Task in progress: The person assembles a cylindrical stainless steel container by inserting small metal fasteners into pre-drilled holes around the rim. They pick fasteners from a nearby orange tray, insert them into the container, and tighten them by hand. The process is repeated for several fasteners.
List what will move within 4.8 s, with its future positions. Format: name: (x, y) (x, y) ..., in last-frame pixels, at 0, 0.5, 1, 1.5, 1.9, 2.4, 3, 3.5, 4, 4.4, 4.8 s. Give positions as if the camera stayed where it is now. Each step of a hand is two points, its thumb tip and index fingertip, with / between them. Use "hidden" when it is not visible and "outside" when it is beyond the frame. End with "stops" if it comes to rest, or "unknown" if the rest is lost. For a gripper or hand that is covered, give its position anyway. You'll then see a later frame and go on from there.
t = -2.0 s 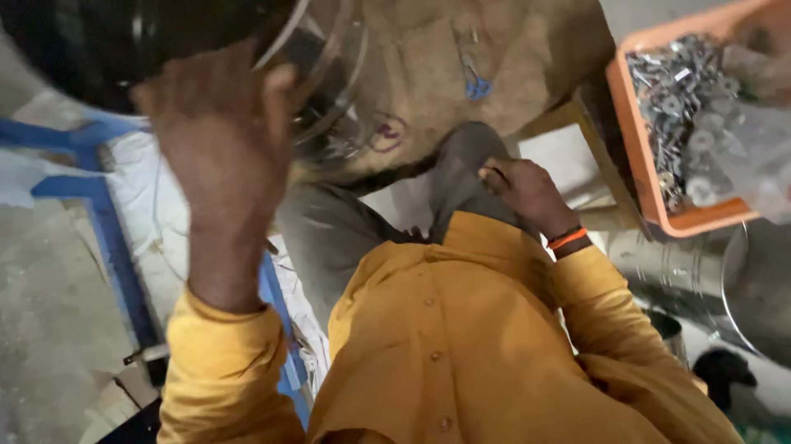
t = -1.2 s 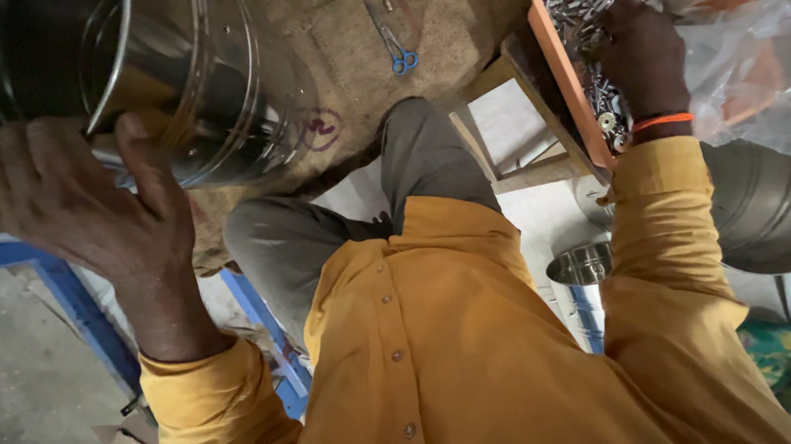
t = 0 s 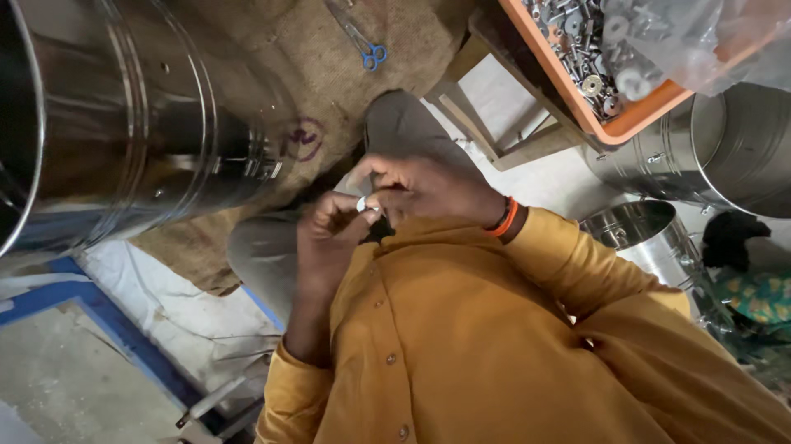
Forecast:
flat metal washer: (362, 203) (328, 242) (336, 233) (330, 235) (333, 233) (327, 231) (326, 231) (320, 239) (301, 238) (306, 233) (311, 238)
left hand: (372, 211)/(367, 209) (320, 224)/(324, 236) (332, 236)/(338, 221) (328, 235)/(329, 228) (332, 237)/(331, 224) (323, 237)/(322, 228) (321, 235)/(326, 232) (306, 239)/(316, 241) (295, 244)/(305, 243) (302, 244)/(309, 240) (309, 242)/(307, 249)
right hand: (373, 202)/(359, 190) (587, 45)/(580, 36) (555, 45)/(562, 43) (577, 24)/(585, 13) (581, 27)/(565, 25) (557, 33)/(558, 39) (558, 12)/outside (318, 257)/(304, 238) (318, 235)/(313, 228) (307, 240)/(303, 232) (315, 243)/(317, 237)

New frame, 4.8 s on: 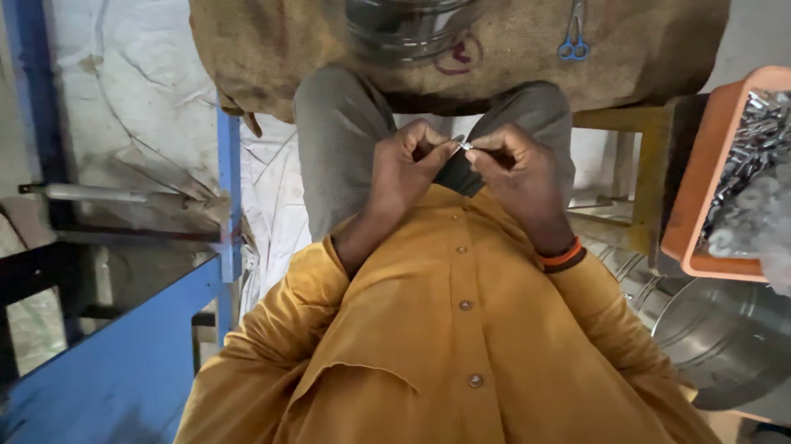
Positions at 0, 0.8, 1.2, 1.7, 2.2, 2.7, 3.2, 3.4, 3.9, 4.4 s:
flat metal washer: (463, 144) outside outside outside hidden hidden hidden hidden hidden hidden
small steel bolt: (467, 147) outside outside outside outside outside outside outside outside outside
left hand: (452, 145)/(442, 149) (411, 159)/(422, 142) (411, 151)/(416, 147) (422, 139)/(429, 129) outside outside outside outside outside outside
right hand: (469, 153)/(476, 149) outside outside outside outside outside outside outside outside outside

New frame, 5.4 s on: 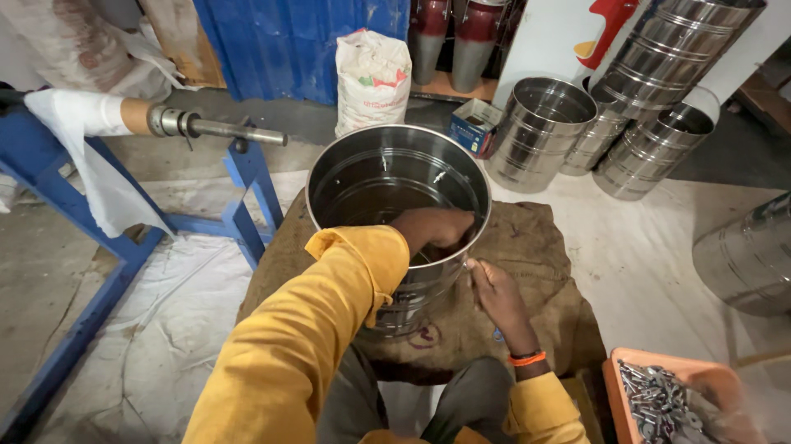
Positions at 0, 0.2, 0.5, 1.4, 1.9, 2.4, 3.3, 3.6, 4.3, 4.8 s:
left hand: (469, 237)/(468, 235) (469, 233)/(468, 236) (469, 235)/(467, 237) (470, 221)/(468, 244) (469, 221)/(465, 245) (463, 236)/(466, 246) (465, 233)/(466, 243) (464, 242)/(465, 238) (462, 239)/(463, 242) (455, 254)/(461, 244)
right hand: (471, 264)/(473, 288) (469, 264)/(471, 286) (469, 264)/(471, 285) (472, 261)/(471, 284) (466, 276)/(472, 279) (469, 267)/(466, 288) (463, 276)/(476, 270) (466, 266)/(469, 287) (468, 265)/(469, 274) (466, 272)/(469, 284)

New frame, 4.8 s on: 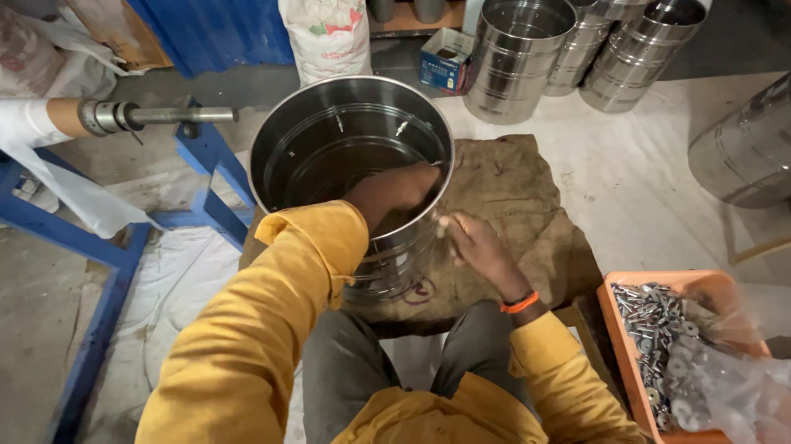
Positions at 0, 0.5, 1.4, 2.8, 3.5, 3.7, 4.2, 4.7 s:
left hand: (432, 208)/(438, 196) (434, 199)/(440, 195) (438, 195)/(443, 197) (428, 203)/(433, 189) (423, 207)/(428, 199) (423, 206)/(422, 195) (426, 209)/(432, 202) (424, 209)/(426, 194)

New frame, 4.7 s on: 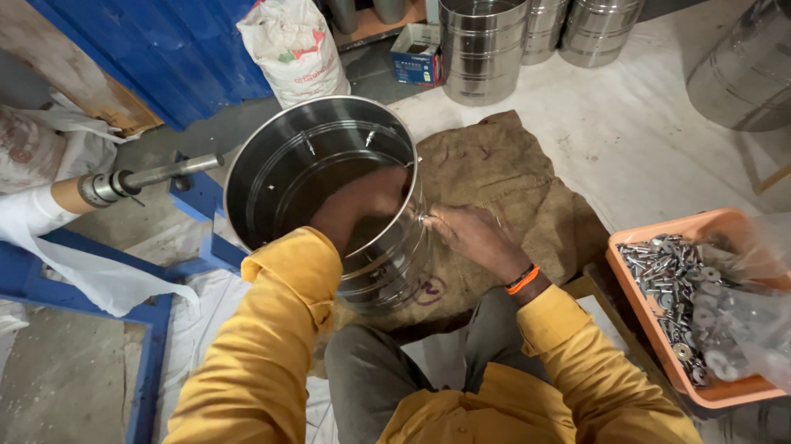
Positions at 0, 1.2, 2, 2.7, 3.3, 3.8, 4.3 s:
large stainless steel cylindrical container: (328, 200) (328, 200) (328, 200) (328, 200) (328, 200) (328, 200) (329, 217)
left hand: (408, 212)/(408, 197) (408, 208)/(413, 204) (403, 192)/(409, 194) (403, 198)/(408, 190) (408, 198)/(415, 191) (413, 179)/(416, 173) (331, 222)/(318, 214)
right hand: (428, 223)/(434, 220) (428, 219)/(431, 230) (433, 229)/(439, 217) (435, 215)/(435, 231) (428, 230)/(441, 229) (429, 215)/(445, 228) (479, 269)/(472, 272)

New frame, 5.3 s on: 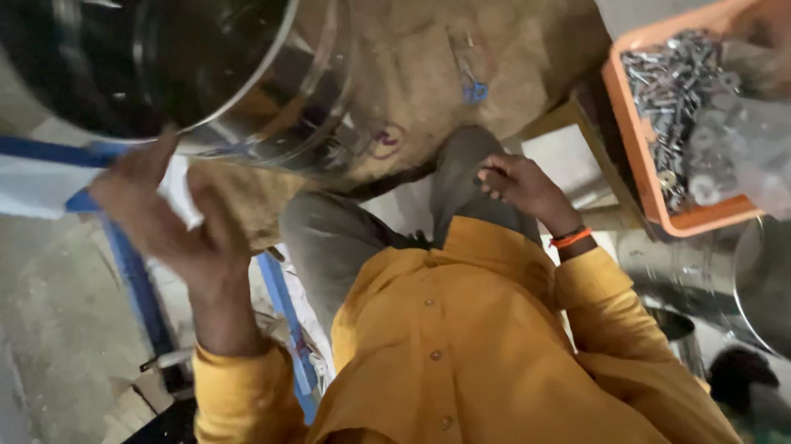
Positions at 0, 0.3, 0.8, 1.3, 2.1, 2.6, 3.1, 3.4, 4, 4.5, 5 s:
large stainless steel cylindrical container: (198, 74) (252, 73) stops
flat metal washer: hidden hidden hidden hidden hidden hidden (501, 168) (429, 210) (414, 202) (417, 206) (427, 214)
small steel bolt: hidden hidden hidden hidden hidden hidden hidden hidden (448, 205) (426, 214) (424, 210)
left hand: (206, 174)/(189, 152) (303, 234)/(293, 236) (310, 238)/(298, 240) (325, 237)/(312, 239) (327, 235)/(314, 239) (327, 235)/(317, 239) (387, 223)/(388, 213) (423, 212)/(423, 214) (402, 208)/(405, 210) (410, 210)/(406, 213) (421, 225)/(415, 217)
right hand: (480, 175)/(476, 178) (530, 146)/(522, 140) (683, 115)/(672, 111) (647, 118)/(646, 110) (661, 124)/(661, 115) (641, 115)/(653, 107) (524, 178)/(518, 160) (435, 210)/(436, 204) (450, 219)/(437, 200) (430, 224)/(433, 228) (438, 216)/(434, 219)

